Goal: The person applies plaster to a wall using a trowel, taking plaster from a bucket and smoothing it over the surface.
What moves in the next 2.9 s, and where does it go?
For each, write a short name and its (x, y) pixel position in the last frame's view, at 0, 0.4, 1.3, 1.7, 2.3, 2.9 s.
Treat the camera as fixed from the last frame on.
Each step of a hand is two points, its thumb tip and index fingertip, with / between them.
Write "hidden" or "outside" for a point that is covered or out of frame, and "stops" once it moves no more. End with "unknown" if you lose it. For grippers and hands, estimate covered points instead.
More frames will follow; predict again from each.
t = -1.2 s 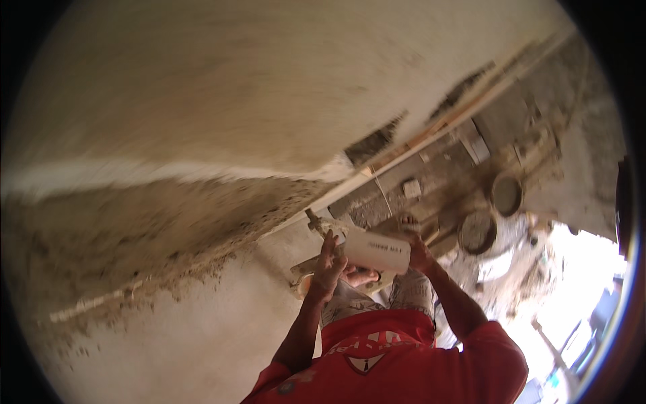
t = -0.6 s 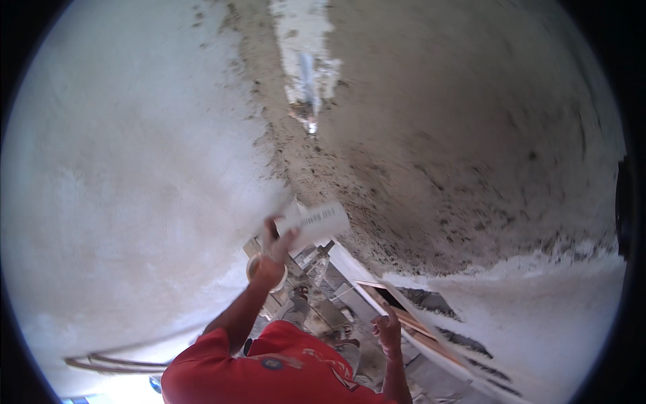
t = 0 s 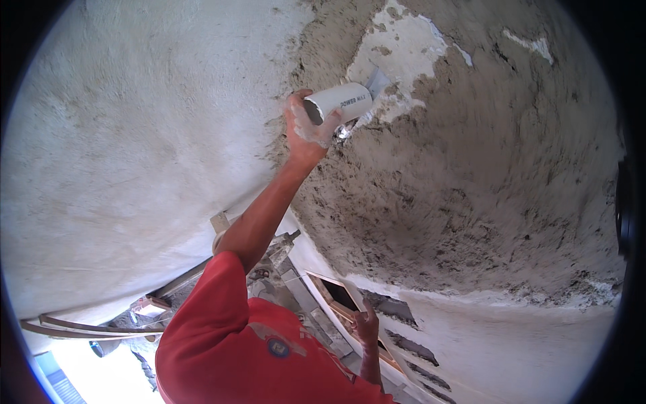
left hand: (335, 110)/(305, 93) (336, 110)/(307, 95) (346, 109)/(318, 89) (346, 107)/(316, 89) (342, 111)/(315, 89) (338, 119)/(315, 94)
right hand: (355, 313)/(362, 301) (353, 313)/(360, 302) (359, 299)/(364, 284) (353, 304)/(357, 289) (357, 307)/(363, 294) (356, 317)/(363, 307)

